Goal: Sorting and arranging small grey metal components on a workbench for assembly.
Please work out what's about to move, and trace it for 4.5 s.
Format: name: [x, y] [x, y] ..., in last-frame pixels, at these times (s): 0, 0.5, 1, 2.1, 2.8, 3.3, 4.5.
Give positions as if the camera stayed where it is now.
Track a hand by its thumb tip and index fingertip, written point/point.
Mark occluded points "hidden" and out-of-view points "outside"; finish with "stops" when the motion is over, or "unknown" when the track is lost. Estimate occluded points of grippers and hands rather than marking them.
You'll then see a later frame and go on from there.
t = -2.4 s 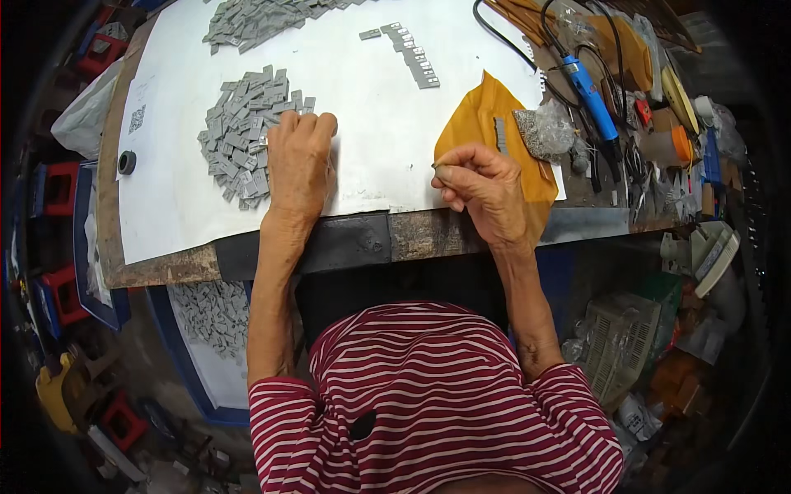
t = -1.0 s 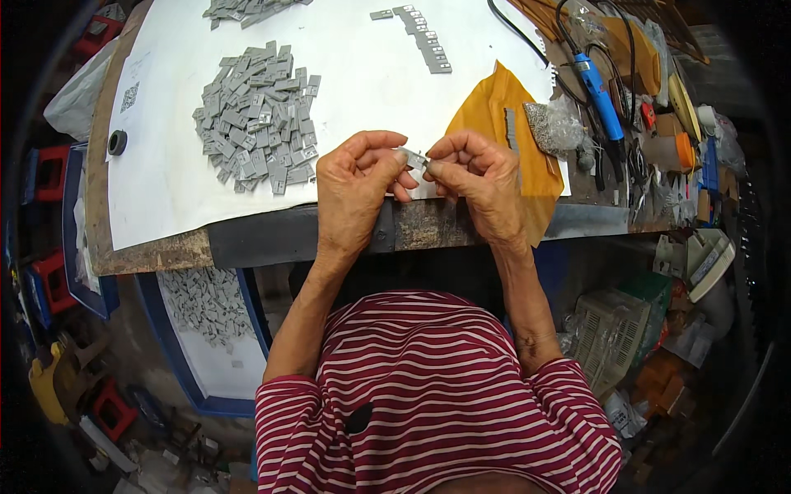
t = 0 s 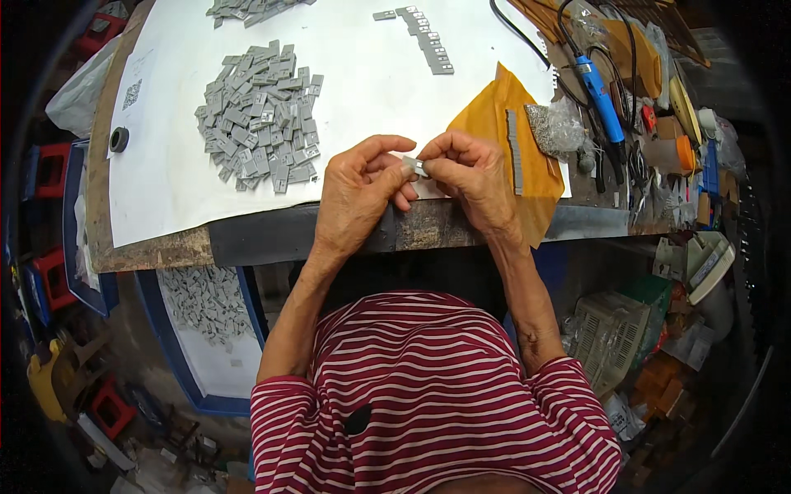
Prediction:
small grey rectangular plate: [412, 165] [426, 145] [390, 38] [390, 20] stops
small grey rectangular plate: hidden hidden hidden hidden hidden [315, 82] [415, 120]
left hand: [407, 165]/[414, 153] [414, 152]/[416, 130] [385, 46]/[377, 40] [384, 28]/[377, 24] [321, 87]/[320, 79] [335, 81]/[332, 77] [408, 123]/[409, 114]
right hand: [429, 164]/[423, 162] [438, 141]/[430, 139] [496, 134]/[479, 123] [505, 165]/[496, 155] [524, 173]/[516, 162] [526, 115]/[522, 108] [527, 114]/[527, 112]

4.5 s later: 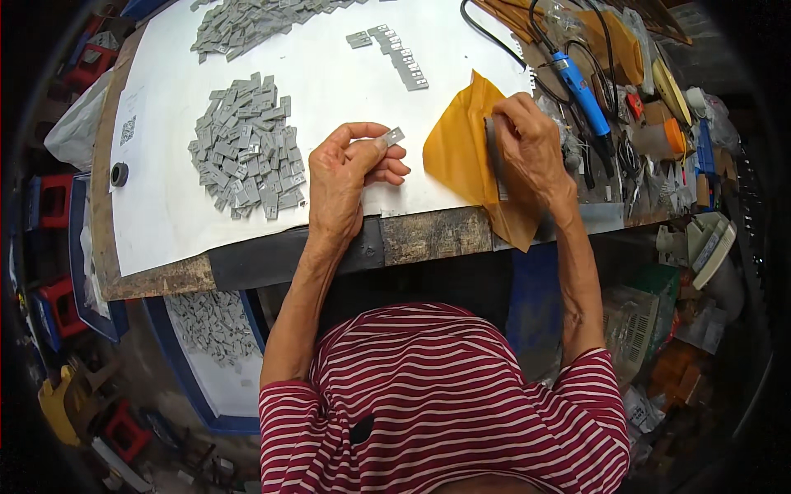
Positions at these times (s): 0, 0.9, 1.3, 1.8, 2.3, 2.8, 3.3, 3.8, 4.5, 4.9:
small grey rectangular plate: [391, 137] [423, 169] [420, 176] [412, 175] [412, 178] [412, 183] [413, 187] [418, 192] [411, 177] [412, 175]
left hand: [383, 141]/[385, 132] [413, 163]/[422, 158] [412, 169]/[423, 166] [403, 170]/[412, 166] [400, 170]/[412, 168] [404, 175]/[415, 175] [403, 176]/[414, 178] [414, 183]/[423, 187] [400, 172]/[412, 169] [402, 175]/[413, 171]
right hand: [503, 118]/[502, 115] [439, 170]/[438, 158] [436, 180]/[436, 167] [425, 176]/[427, 165] [423, 177]/[422, 170] [423, 181]/[420, 165] [425, 185]/[419, 168] [427, 192]/[418, 170] [422, 176]/[420, 166] [426, 174]/[422, 166]

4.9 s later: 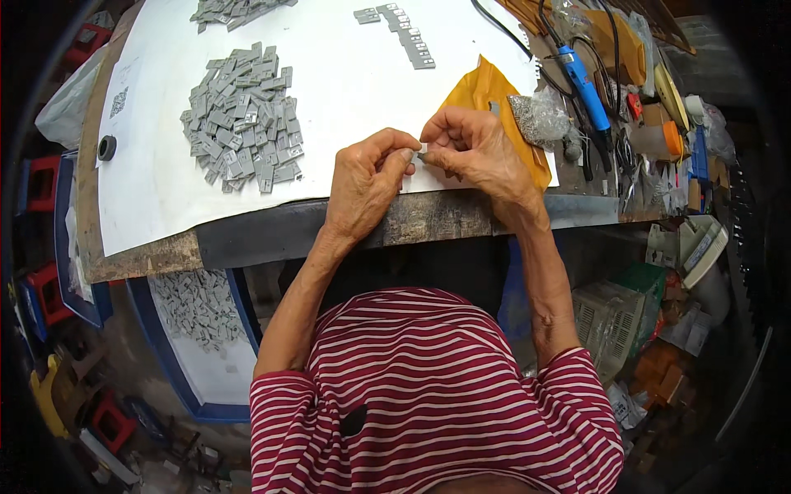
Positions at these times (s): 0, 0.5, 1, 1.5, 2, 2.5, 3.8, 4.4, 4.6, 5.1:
small grey rectangular plate: [417, 153] [418, 147] [414, 154] [414, 159] [414, 157] [412, 142] [376, 47] [373, 44] [373, 34] [371, 30]
left hand: [406, 152]/[417, 149] [405, 151]/[418, 148] [407, 152]/[418, 150] [407, 153]/[418, 150] [408, 151]/[419, 149] [409, 148]/[414, 137] [373, 52]/[368, 43] [367, 50]/[363, 46] [368, 40]/[365, 37] [365, 35]/[351, 17]
right hand: [432, 153]/[427, 145] [433, 148]/[428, 136] [427, 153]/[422, 142] [427, 154]/[420, 140] [427, 154]/[421, 141] [425, 137]/[421, 134] [523, 172]/[512, 162] [526, 178]/[517, 168] [522, 180]/[515, 169] [515, 180]/[510, 171]

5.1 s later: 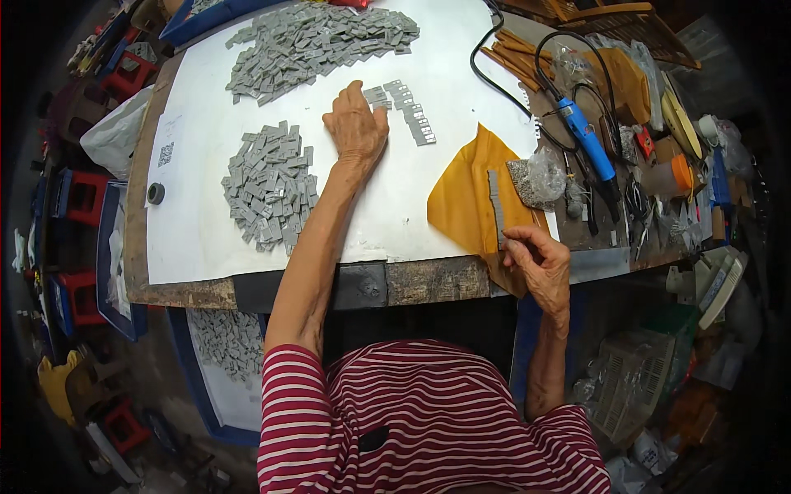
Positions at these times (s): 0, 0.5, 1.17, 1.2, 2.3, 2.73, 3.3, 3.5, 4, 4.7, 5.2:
small grey rectangular plate: hidden hidden hidden hidden hidden hidden [293, 195] [317, 198] [364, 218] [374, 216] [391, 209]
left hand: [378, 110]/[364, 93] [384, 110]/[364, 93] [378, 111]/[365, 84] [379, 111]/[366, 84] [295, 172]/[298, 160] [310, 191]/[304, 172] [306, 192]/[301, 186] [318, 201]/[312, 196] [364, 224]/[361, 214] [369, 219]/[369, 215] [383, 214]/[385, 204]
right hand: [510, 243]/[506, 235] [507, 246]/[503, 237] [498, 251]/[494, 243] [498, 250]/[495, 243] [494, 250]/[490, 240] [500, 236]/[496, 227] [503, 172]/[502, 167] [499, 170]/[499, 165] [500, 169]/[499, 165] [501, 168]/[500, 164] [465, 187]/[465, 184]

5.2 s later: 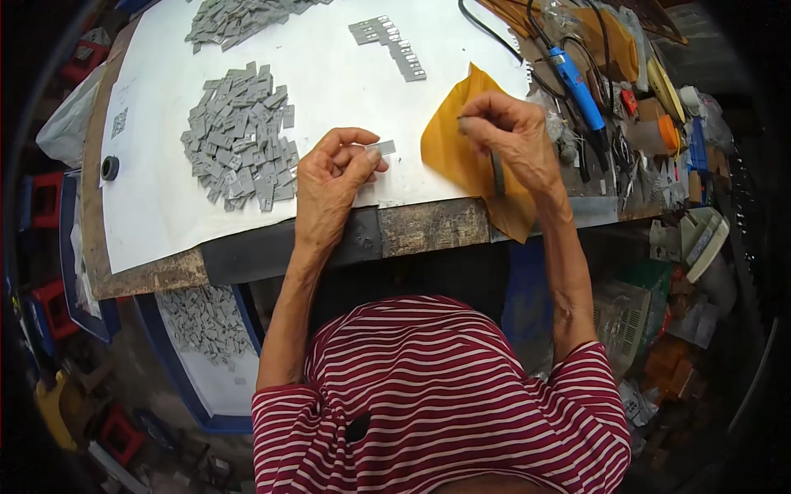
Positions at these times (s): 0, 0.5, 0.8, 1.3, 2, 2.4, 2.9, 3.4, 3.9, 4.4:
small grey rectangular plate: [382, 148] [382, 152] [378, 153] [379, 153] [394, 175] [393, 177] [393, 179] [387, 161] [364, 78] [367, 61]
left hand: [374, 154]/[375, 143] [384, 160]/[379, 140] [377, 155]/[386, 137] [374, 155]/[379, 145] [386, 171]/[394, 163] [386, 173]/[397, 166] [392, 184]/[399, 173] [382, 173]/[381, 155] [362, 85]/[353, 75] [363, 72]/[358, 64]
right hand: [465, 123]/[464, 121] [408, 149]/[400, 144] [399, 165]/[391, 161] [412, 161]/[399, 151] [409, 178]/[406, 165] [406, 180]/[404, 170] [411, 174]/[409, 175] [410, 155]/[396, 153] [403, 197]/[388, 182] [420, 230]/[405, 217]

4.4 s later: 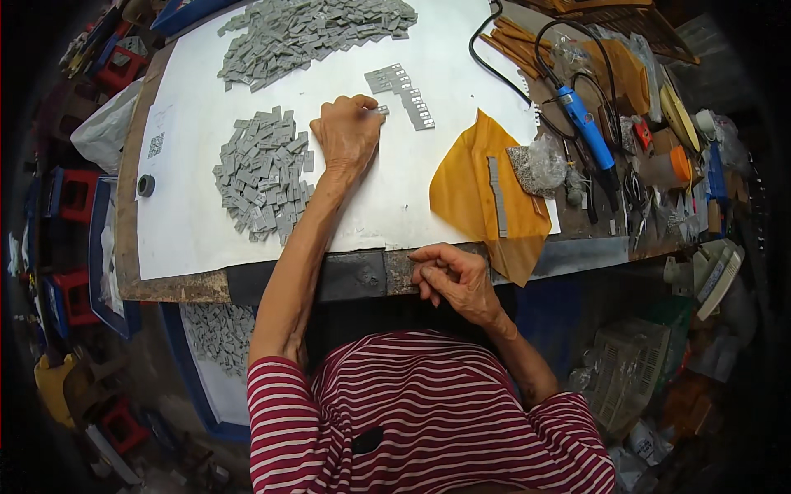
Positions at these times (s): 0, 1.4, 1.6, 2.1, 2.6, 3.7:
small grey rectangular plate: [381, 110] [383, 94] stops
left hand: [379, 119]/[375, 111] [384, 102]/[376, 87] [386, 101]/[373, 85] [345, 122]/[345, 109] [298, 149]/[296, 140] [391, 206]/[393, 188]
right hand: [423, 271]/[411, 258] [420, 289]/[408, 277] [420, 290]/[408, 277] [420, 289]/[410, 276] [425, 299]/[410, 287] [501, 160]/[499, 157]

